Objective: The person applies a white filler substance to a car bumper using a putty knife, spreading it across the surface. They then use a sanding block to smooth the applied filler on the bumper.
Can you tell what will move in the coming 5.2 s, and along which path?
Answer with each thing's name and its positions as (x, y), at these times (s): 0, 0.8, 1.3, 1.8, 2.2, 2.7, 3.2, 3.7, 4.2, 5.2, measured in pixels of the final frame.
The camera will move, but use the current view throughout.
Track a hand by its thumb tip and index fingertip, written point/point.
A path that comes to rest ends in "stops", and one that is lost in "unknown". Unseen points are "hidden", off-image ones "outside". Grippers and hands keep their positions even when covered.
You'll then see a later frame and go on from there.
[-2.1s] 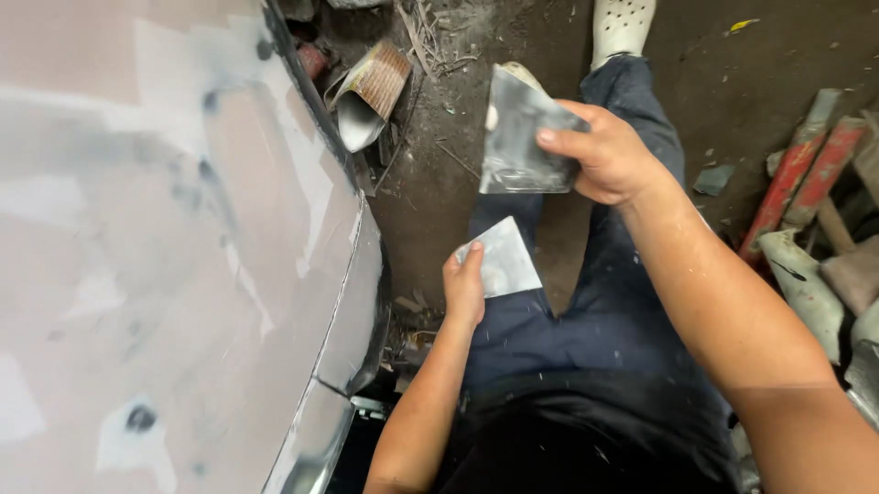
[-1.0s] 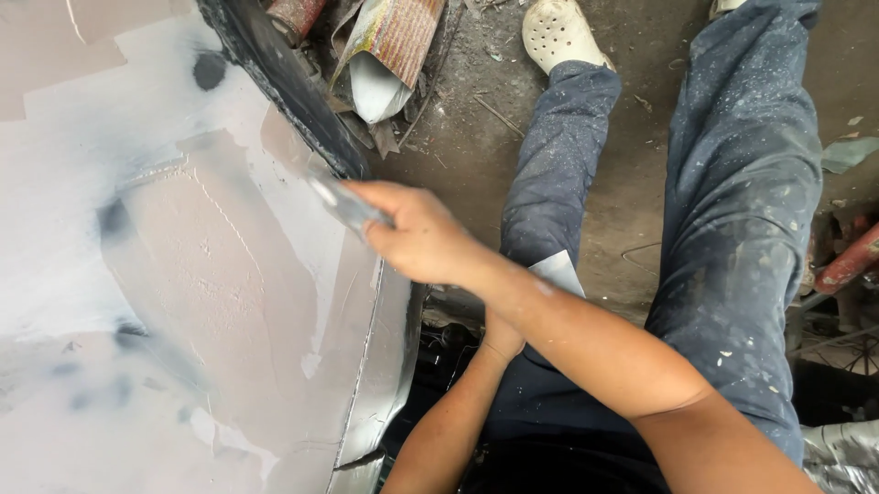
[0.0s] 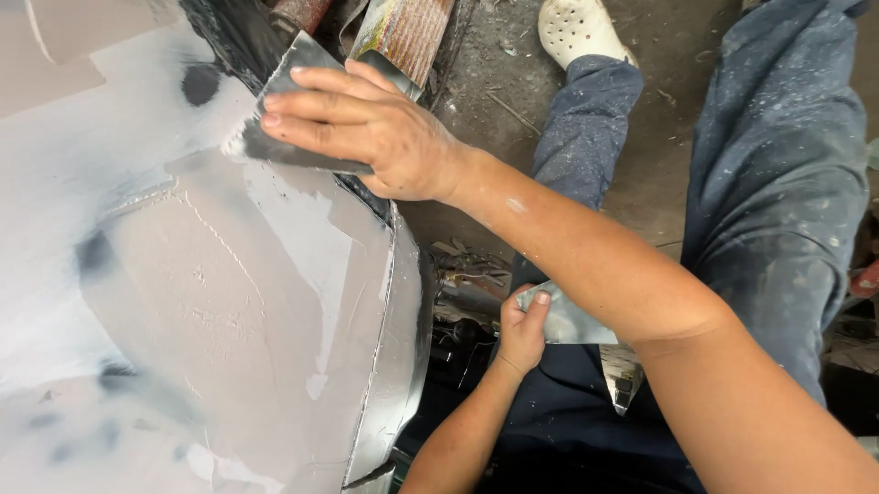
large dark metal putty spreader: (313, 113) (319, 109) (398, 217) (309, 135) (325, 101) (359, 189) (474, 217) (570, 215) (561, 117) (184, 13)
small shiny metal putty spreader: (570, 320) (572, 316) (570, 320) (574, 321) (569, 319) (569, 323) (529, 290) (469, 259) (453, 277) (537, 299)
left hand: (543, 294)/(551, 300) (548, 298)/(554, 306) (548, 301)/(554, 308) (550, 301)/(555, 303) (547, 303)/(554, 309) (546, 305)/(552, 310) (497, 280)/(505, 269) (429, 269)/(427, 233) (429, 310)/(412, 277) (523, 273)/(532, 264)
right hand: (347, 144)/(271, 124) (347, 154)/(289, 121) (433, 237)/(374, 239) (328, 171)/(271, 163) (339, 141)/(299, 101) (377, 213)/(337, 216) (523, 241)/(458, 219) (612, 262)/(537, 232) (595, 147)/(558, 85) (247, 80)/(143, 25)

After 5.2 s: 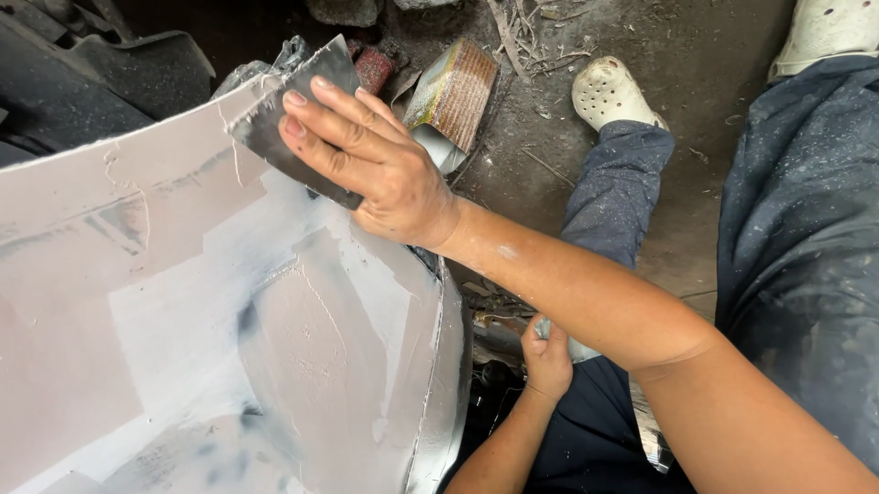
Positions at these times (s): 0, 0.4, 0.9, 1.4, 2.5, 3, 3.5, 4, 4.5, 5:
large dark metal putty spreader: (305, 123) (338, 97) (324, 165) (367, 144) hidden (718, 396) (735, 440) (375, 20) (205, 68) outside
small shiny metal putty spreader: (574, 344) (585, 331) (579, 339) (594, 320) (569, 284) (574, 369) (538, 431) (689, 324) (659, 300) (641, 314)
left hand: (560, 319)/(569, 311) (561, 317)/(568, 309) (563, 318)/(568, 309) (569, 312)/(573, 302) (536, 284)/(543, 269) (508, 387)/(512, 325) (510, 475)/(499, 399) (640, 296)/(656, 278) (602, 259)/(626, 244) (612, 263)/(626, 243)
right hand: (339, 165)/(282, 138) (355, 148)/(314, 112) (362, 199)/(305, 178) (380, 154)/(341, 106) unknown

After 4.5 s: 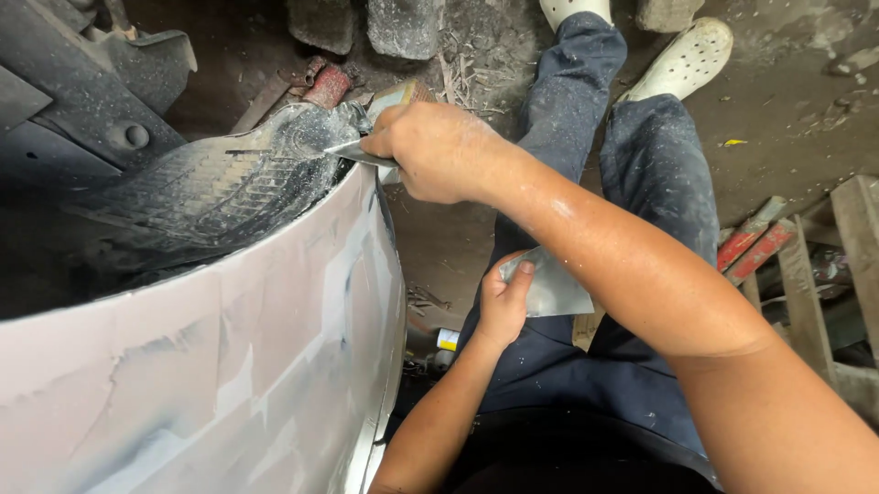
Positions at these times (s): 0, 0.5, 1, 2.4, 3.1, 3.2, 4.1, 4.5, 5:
large dark metal putty spreader: (363, 152) (397, 113) (384, 166) (579, 294) (619, 371) (614, 375) hidden hidden outside
small shiny metal putty spreader: (552, 285) (542, 293) (564, 285) (515, 267) (585, 375) (578, 378) (478, 464) (489, 435) (387, 469)
left hand: (528, 264)/(537, 256) (532, 266)/(536, 255) (540, 276)/(543, 267) (486, 267)/(486, 239) (573, 391)/(570, 351) (565, 392)/(561, 353) (458, 462)/(462, 430) (472, 434)/(472, 398) (319, 481)/(318, 412)
right hand: (407, 166)/(365, 150) (410, 156)/(382, 109) (390, 222)/(395, 164) (598, 324)/(565, 287) (658, 400)/(592, 379) (653, 402)/(584, 383) unknown

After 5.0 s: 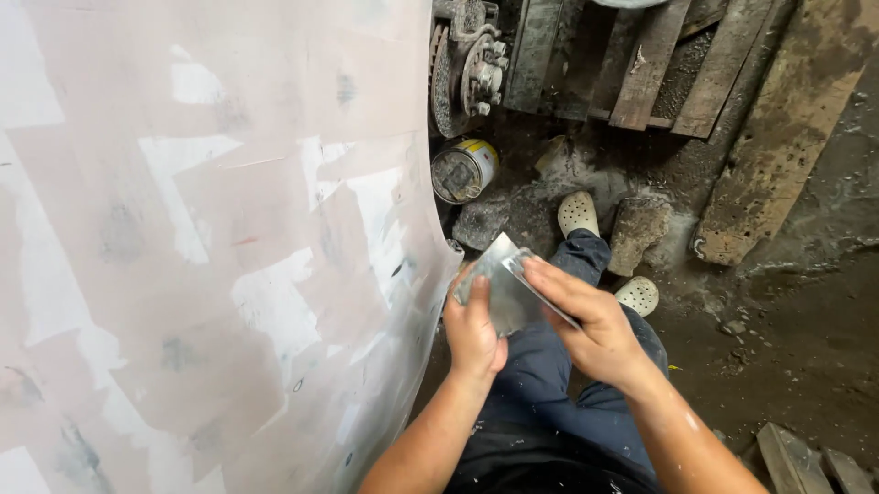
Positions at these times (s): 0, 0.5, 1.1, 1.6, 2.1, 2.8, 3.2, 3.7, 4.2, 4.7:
large dark metal putty spreader: (538, 284) (541, 282) (607, 246) (558, 331) (598, 309) (635, 262) (615, 275) (547, 277) (353, 154) (386, 146)
small shiny metal putty spreader: (497, 288) (499, 216) (540, 242) (534, 260) (544, 273) (568, 258) (558, 286) (447, 333) (455, 382) (453, 380)
left hand: (478, 278)/(482, 262) (476, 236)/(467, 194) (518, 260)/(540, 233) (534, 244)/(561, 258) (558, 245)/(589, 259) (555, 253)/(560, 240) (552, 278)/(552, 250) (452, 353)/(445, 328) (452, 392)/(452, 370) (451, 390)/(451, 368)
right hand: (548, 305)/(530, 265) (549, 323)/(549, 275) (597, 281)/(573, 263) (569, 365)/(553, 353) (616, 291)/(628, 243) (648, 279)/(651, 234) (631, 307)/(603, 264) (555, 300)/(549, 254) (369, 192)/(355, 130) (392, 168)/(380, 111)

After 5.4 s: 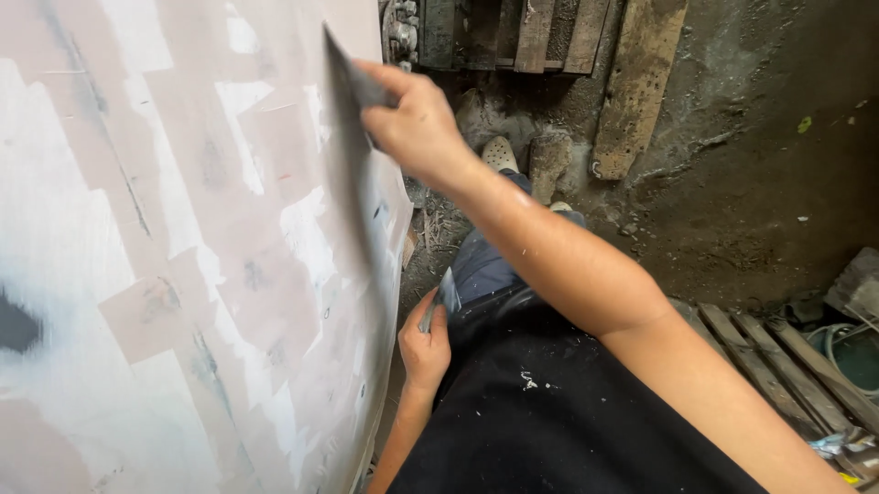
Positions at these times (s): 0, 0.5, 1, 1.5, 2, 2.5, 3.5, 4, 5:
large dark metal putty spreader: (352, 89) (492, 191) (567, 111) outside outside outside outside outside outside
small shiny metal putty spreader: (442, 298) (419, 198) (508, 84) outside outside (552, 13) (515, 79) (513, 73) (519, 73)
left hand: (441, 304)/(435, 288) (392, 204)/(391, 182) (508, 97)/(502, 67) outside outside (507, 2)/(513, 15) (482, 72)/(483, 80) (480, 64)/(483, 74) (485, 66)/(487, 73)
right hand: (372, 119)/(351, 60) (501, 210)/(465, 170) (596, 155)/(544, 108) outside outside outside outside outside outside

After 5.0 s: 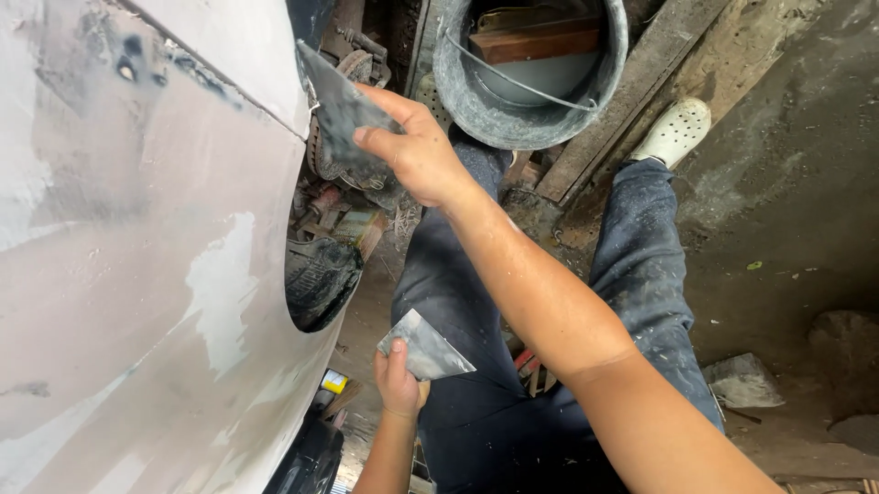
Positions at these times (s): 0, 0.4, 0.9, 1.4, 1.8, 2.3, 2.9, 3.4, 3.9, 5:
large dark metal putty spreader: (349, 121) (352, 148) (473, 288) (434, 331) (236, 72) (213, 102) (205, 114) (255, 128) (272, 23) (442, 271)
small shiny metal putty spreader: (426, 347) (420, 336) (386, 309) (357, 343) (429, 321) (403, 299) (401, 294) (402, 299) (386, 308) (346, 361)
left hand: (396, 342)/(407, 323) (389, 336)/(397, 315) (355, 314)/(355, 285) (341, 355)/(331, 325) (399, 324)/(407, 307) (371, 300)/(379, 278) (370, 293)/(378, 274) (372, 298)/(378, 276) (351, 307)/(360, 285) (306, 380)/(316, 348)
right hand: (358, 133)/(346, 87) (375, 171)/(357, 136) (513, 310)/(453, 285) (493, 339)/(438, 331) (274, 142)/(213, 25) (207, 55)/(215, 42) (191, 59)/(224, 49) (253, 75)/(258, 57) (344, 144)/(301, 59) (491, 315)/(434, 280)

